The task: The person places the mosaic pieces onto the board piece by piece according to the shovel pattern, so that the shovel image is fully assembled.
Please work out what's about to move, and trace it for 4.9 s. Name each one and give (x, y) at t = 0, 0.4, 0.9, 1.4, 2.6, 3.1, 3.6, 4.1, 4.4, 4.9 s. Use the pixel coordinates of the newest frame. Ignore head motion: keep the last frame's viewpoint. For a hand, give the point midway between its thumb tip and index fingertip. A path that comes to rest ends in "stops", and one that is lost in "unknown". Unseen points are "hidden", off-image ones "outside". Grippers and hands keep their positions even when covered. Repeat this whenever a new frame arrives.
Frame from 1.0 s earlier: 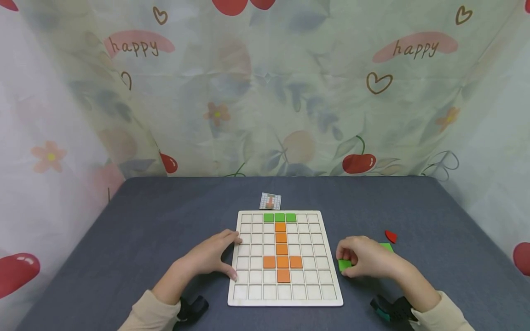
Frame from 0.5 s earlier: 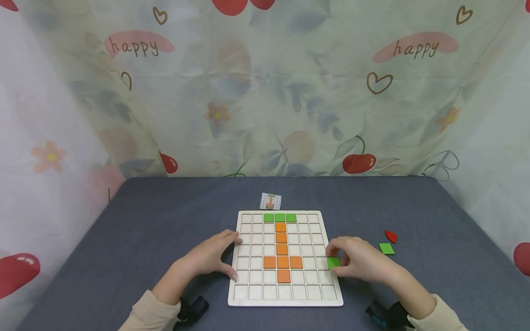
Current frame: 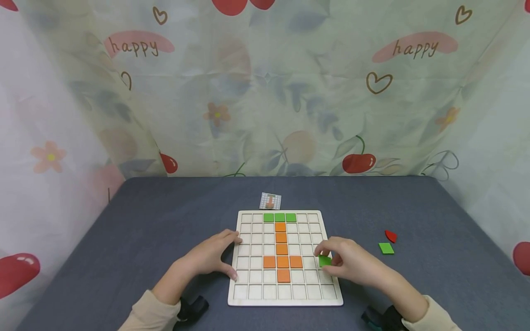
green square tile: (325, 261) (319, 262) (312, 264) (307, 270) (298, 275) stops
right hand: (317, 259) (314, 262) (309, 263) (303, 270) (298, 271) (302, 268) (342, 257) (361, 259) stops

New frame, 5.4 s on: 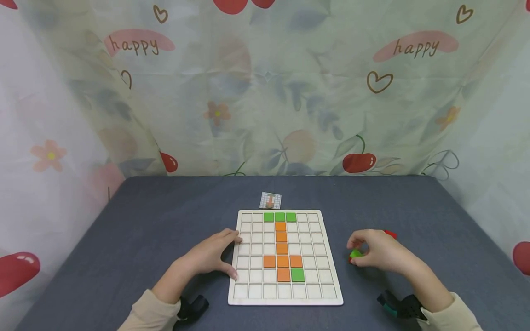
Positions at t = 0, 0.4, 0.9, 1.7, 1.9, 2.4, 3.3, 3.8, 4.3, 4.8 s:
green square tile: (356, 254) (341, 254) (323, 255) (299, 264) (295, 265) (289, 268) (275, 274) (271, 276) stops
right hand: (346, 254) (332, 253) (316, 254) (295, 262) (291, 264) (284, 266) (274, 270) (272, 272) (271, 272) (290, 255)

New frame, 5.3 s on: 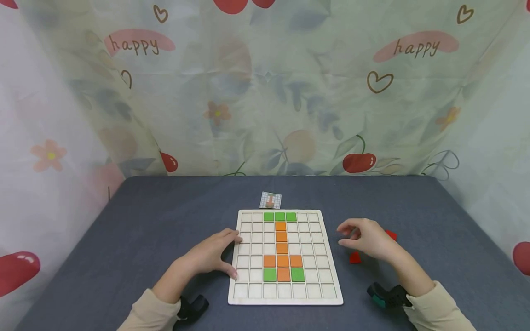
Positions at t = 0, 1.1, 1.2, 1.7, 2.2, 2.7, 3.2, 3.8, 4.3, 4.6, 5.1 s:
green square tile: hidden (385, 246) (384, 243) (370, 238) (348, 242) (331, 251) (317, 260) (305, 271) (295, 281) (290, 288) (286, 290)
right hand: (335, 236) (376, 245) (375, 243) (359, 239) (336, 241) (323, 251) (313, 259) (300, 269) (297, 278) (292, 283) (288, 285)

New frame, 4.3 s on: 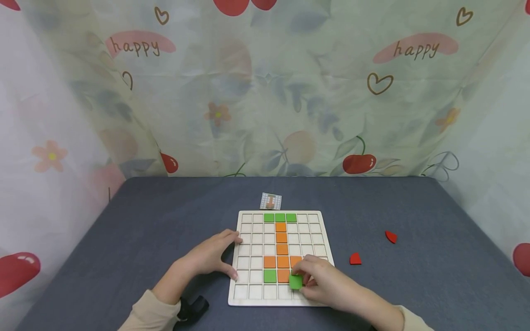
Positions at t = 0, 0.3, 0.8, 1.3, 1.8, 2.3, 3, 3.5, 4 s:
green square tile: (296, 282) (291, 289) (286, 291) stops
red quarter-circle tile: (355, 259) (355, 259) (355, 259) (355, 259) (355, 259) (355, 259) (352, 253) (345, 249) (338, 250)
right hand: (297, 278) (292, 284) (288, 286) (288, 285) (324, 255) (348, 256) (345, 253) (340, 249) (330, 248)

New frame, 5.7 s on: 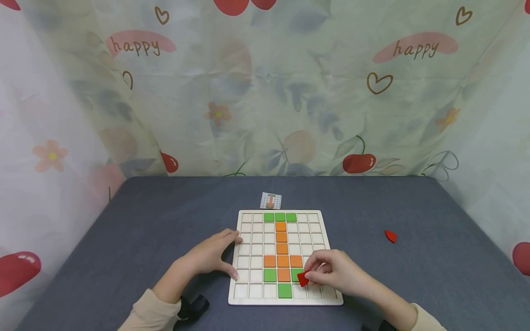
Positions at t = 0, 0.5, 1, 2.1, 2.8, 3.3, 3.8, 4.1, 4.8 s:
red quarter-circle tile: (303, 279) (300, 288) stops
red quarter-circle tile: (391, 236) (391, 236) (391, 236) (391, 236) (391, 236) (390, 232) (387, 231) (377, 229) (350, 237)
right hand: (304, 273) (302, 280) (302, 283) (318, 258) (379, 227) (381, 230) (378, 229) (368, 228) (343, 236)

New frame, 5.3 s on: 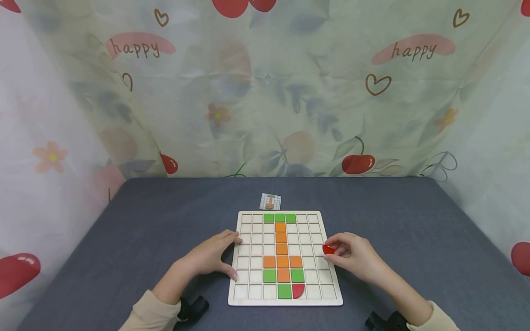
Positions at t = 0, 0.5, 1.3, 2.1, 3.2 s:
red quarter-circle tile: (329, 249) (313, 260) (292, 277) (275, 288) hidden
right hand: (322, 248) (308, 259) (289, 277) (274, 287) unknown

